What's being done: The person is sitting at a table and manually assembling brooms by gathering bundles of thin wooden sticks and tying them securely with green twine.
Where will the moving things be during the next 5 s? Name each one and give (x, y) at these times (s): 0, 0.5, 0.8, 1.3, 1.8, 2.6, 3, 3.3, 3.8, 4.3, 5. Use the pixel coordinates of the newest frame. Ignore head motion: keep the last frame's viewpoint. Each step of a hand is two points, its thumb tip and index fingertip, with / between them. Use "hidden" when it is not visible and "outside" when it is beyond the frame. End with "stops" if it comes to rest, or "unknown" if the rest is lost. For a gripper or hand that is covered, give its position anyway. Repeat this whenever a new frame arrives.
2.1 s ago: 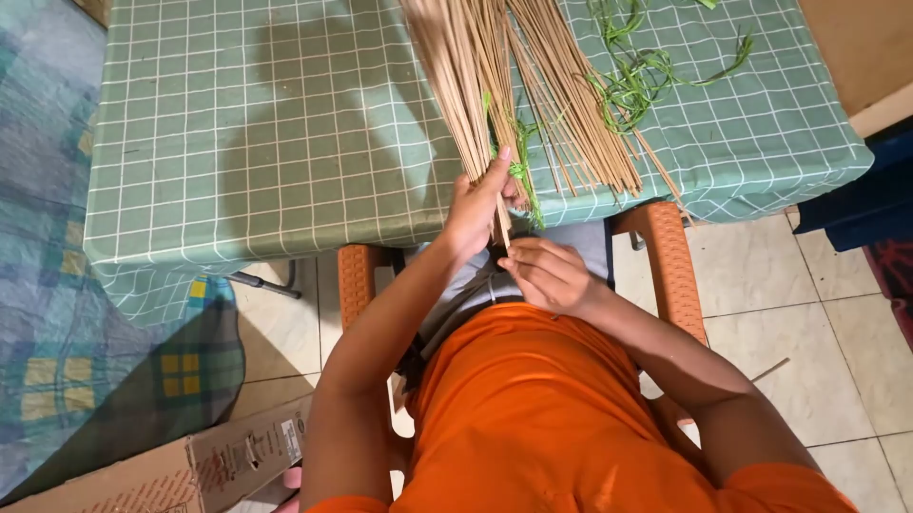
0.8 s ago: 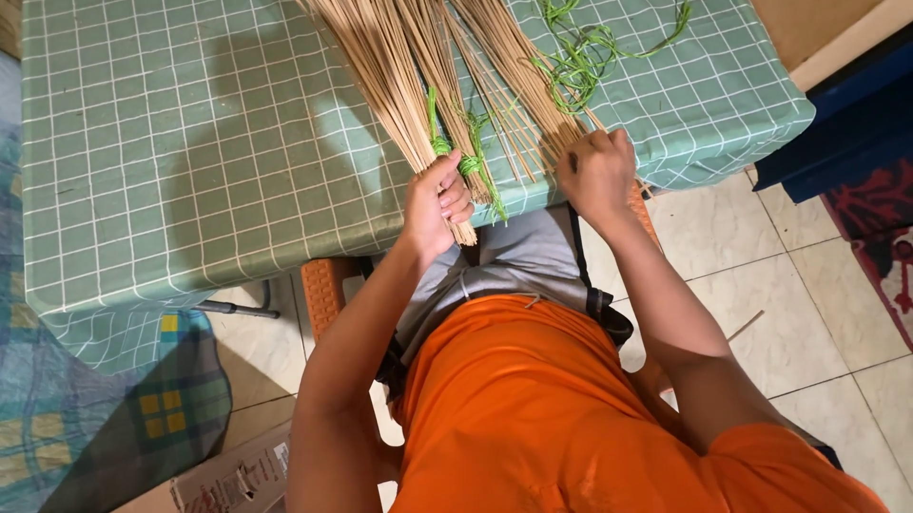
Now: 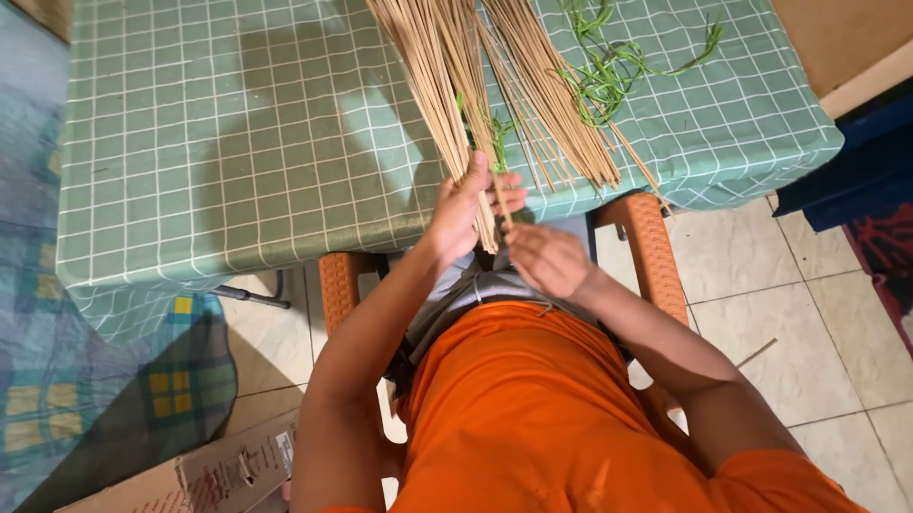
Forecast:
bundle of thin wooden sticks: (435, 86) (425, 82) (416, 84) (416, 79) (429, 83) (415, 85) (410, 84) (402, 89) (407, 83) (423, 84) (421, 95)
thin wooden stick: hidden hidden hidden hidden (517, 81) (398, 111) hidden hidden hidden hidden hidden
left hand: (478, 147)/(503, 178) (469, 149)/(479, 173) (463, 148)/(466, 177) (465, 142)/(463, 175) (467, 145)/(469, 185) (460, 140)/(472, 186) (468, 148)/(465, 191) (459, 136)/(455, 183) (466, 145)/(457, 192) (472, 153)/(475, 176) (464, 140)/(463, 176)
right hand: (509, 255)/(507, 254) (491, 254)/(499, 241) (582, 159)/(599, 160) (594, 153)/(592, 152) (565, 196)/(570, 205) (494, 247)/(502, 248) (491, 252)/(490, 246) (564, 181)/(571, 192) (595, 164)/(599, 159) (527, 227)/(534, 240) (488, 258)/(484, 253)

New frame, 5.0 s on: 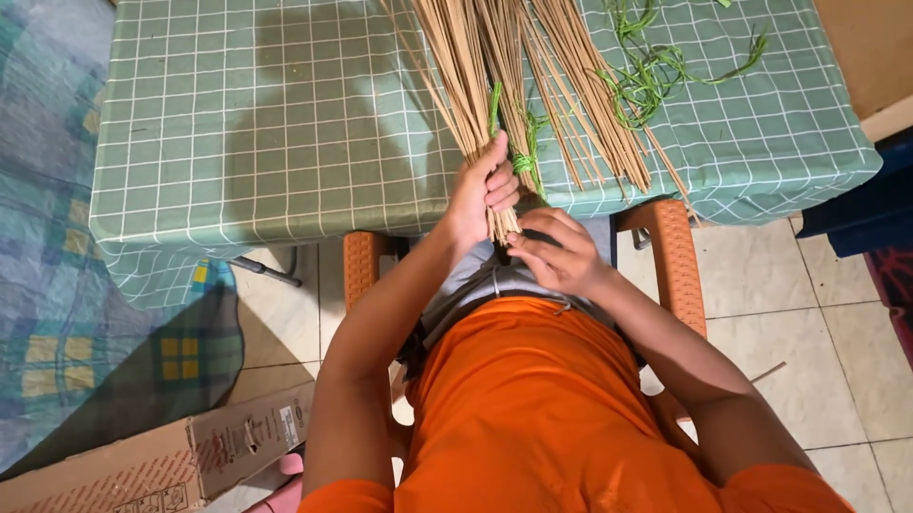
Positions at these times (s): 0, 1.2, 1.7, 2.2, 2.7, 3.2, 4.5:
bundle of thin wooden sticks: (462, 78) (444, 81) (502, 55) (399, 93) (389, 142) (391, 169) (374, 145)
length of green twine: (736, 70) (736, 70) (736, 70) (736, 70) (736, 70) (736, 70) (765, 55)
left hand: (501, 127)/(495, 163) (517, 177)/(527, 173) (554, 204)/(546, 218) (488, 134)/(489, 129) (435, 110)/(445, 130) (506, 150)/(522, 148) (476, 150)/(489, 150)
right hand: (512, 248)/(509, 242) (473, 181)/(506, 124) (483, 118)/(489, 122) (517, 163)/(506, 128) (554, 139)/(552, 124) (525, 169)/(544, 160) (713, 109)/(720, 91)

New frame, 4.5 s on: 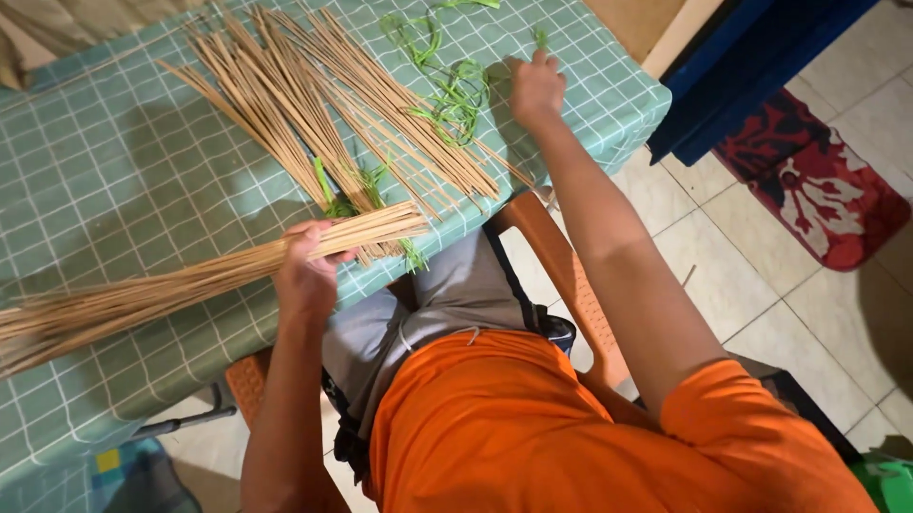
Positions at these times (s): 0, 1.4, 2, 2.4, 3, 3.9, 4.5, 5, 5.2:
bundle of thin wooden sticks: (200, 281) (124, 261) (53, 295) (39, 311) (93, 264) (147, 290) (168, 284) (181, 252) (123, 287)
length of green twine: (539, 43) (277, 218) (268, 234) (277, 281) (237, 196) (324, 244) (345, 260) (343, 235) (281, 221)
left hand: (315, 234)/(329, 228) (238, 171)/(272, 160) (227, 191)/(248, 182) (273, 220)/(292, 205) (178, 204)/(179, 195) (299, 224)/(303, 220) (308, 236)/(328, 229) (298, 213)/(311, 201) (266, 192)/(282, 184)
right hand: (527, 97)/(525, 79) (343, 223)/(328, 220) (352, 261)/(368, 268) (316, 272)/(337, 275) (386, 252)/(408, 246) (341, 141)/(346, 163) (384, 238)/(377, 229) (393, 205)/(395, 205) (366, 254)/(385, 257)

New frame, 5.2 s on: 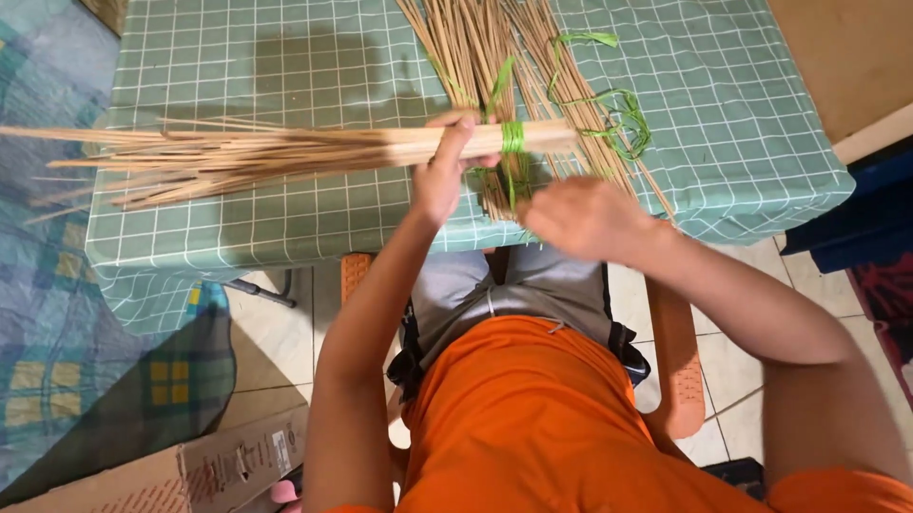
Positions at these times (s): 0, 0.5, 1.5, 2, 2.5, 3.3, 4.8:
bundle of thin wooden sticks: (328, 150) (329, 179) (320, 196) (308, 179) (329, 140) (331, 168) (310, 163)
length of green twine: (512, 138) (500, 140) (506, 163) (468, 160) (499, 192) (501, 179) (489, 181)
left hand: (466, 120)/(475, 119) (457, 134)/(460, 125) (478, 160)/(482, 152) (428, 146)/(432, 141) (466, 167)/(477, 168) (475, 166)/(462, 151) (461, 166)/(462, 135)
right hand: (525, 206)/(539, 216) (527, 209)/(532, 218) (503, 178)/(508, 187) (475, 203)/(471, 209) (530, 112)/(534, 131) (541, 152)/(562, 124) (524, 150)/(537, 126)

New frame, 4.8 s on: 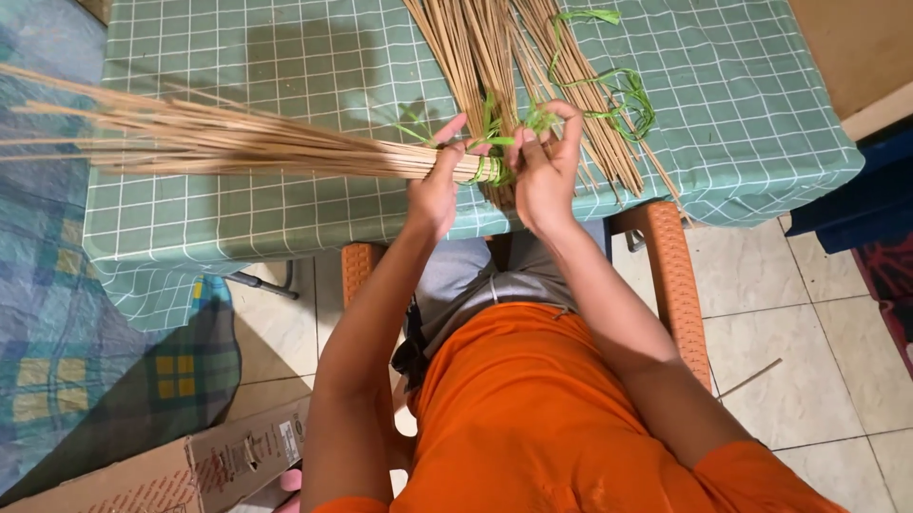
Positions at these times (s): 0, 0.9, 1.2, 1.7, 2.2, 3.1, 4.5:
bundle of thin wooden sticks: (307, 150) (325, 131) (334, 121) (340, 123) (331, 151) (323, 150) (312, 146)
length of green twine: (491, 164) (503, 173) (506, 170) (513, 175) (511, 174) (487, 160) (481, 155)
left hand: (462, 150)/(462, 117) (487, 153)/(481, 127) (475, 194)/(471, 170) (491, 171)/(479, 147) (491, 158)/(484, 146) (454, 143)/(449, 135) (474, 166)/(476, 151)
right hand: (527, 131)/(540, 106) (483, 139)/(486, 143) (465, 151)/(473, 139) (490, 130)/(489, 134) (484, 119)/(483, 121) (482, 140)/(500, 124) (479, 148)/(512, 104)

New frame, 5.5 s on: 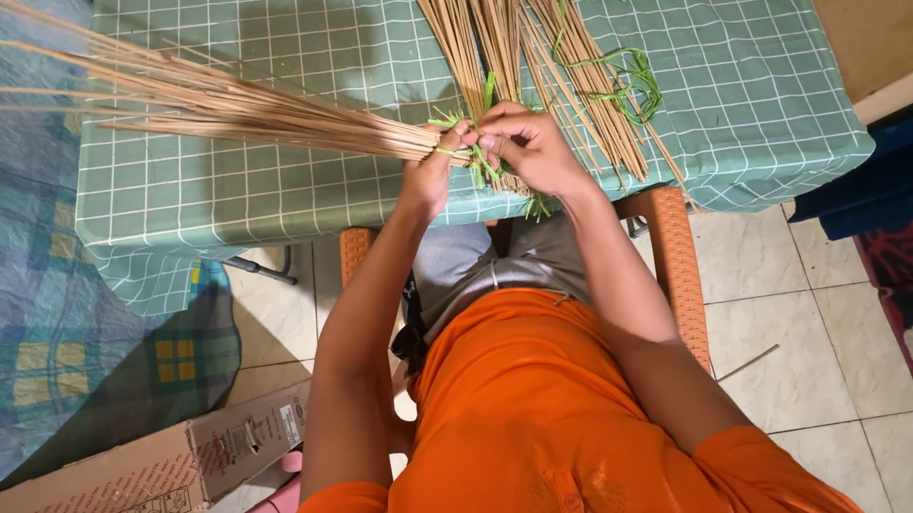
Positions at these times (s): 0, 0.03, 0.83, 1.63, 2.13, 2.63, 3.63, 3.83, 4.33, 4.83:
bundle of thin wooden sticks: (307, 123) (307, 121) (308, 121) (329, 106) (315, 117) (322, 115) (320, 97) (309, 116) (344, 67) (444, 41)
length of green twine: (478, 151) (478, 150) (479, 152) (494, 166) (486, 160) (486, 162) (486, 165) (474, 155) (458, 192) (473, 174)
left hand: (460, 131)/(458, 132) (460, 131)/(456, 134) (484, 134)/(473, 136) (500, 140)/(493, 152) (493, 139)/(488, 154) (498, 136)/(488, 143) (453, 117)/(453, 130) (423, 110)/(428, 132) (444, 117)/(438, 130) (461, 131)/(449, 121)
right hand: (479, 139)/(465, 132) (479, 140)/(465, 132) (489, 144)/(482, 133) (497, 151)/(489, 129) (514, 136)/(493, 127) (498, 143)/(485, 132) (496, 133)/(507, 106) (500, 137)/(513, 120) (483, 207)/(512, 100) (450, 192)/(466, 98)

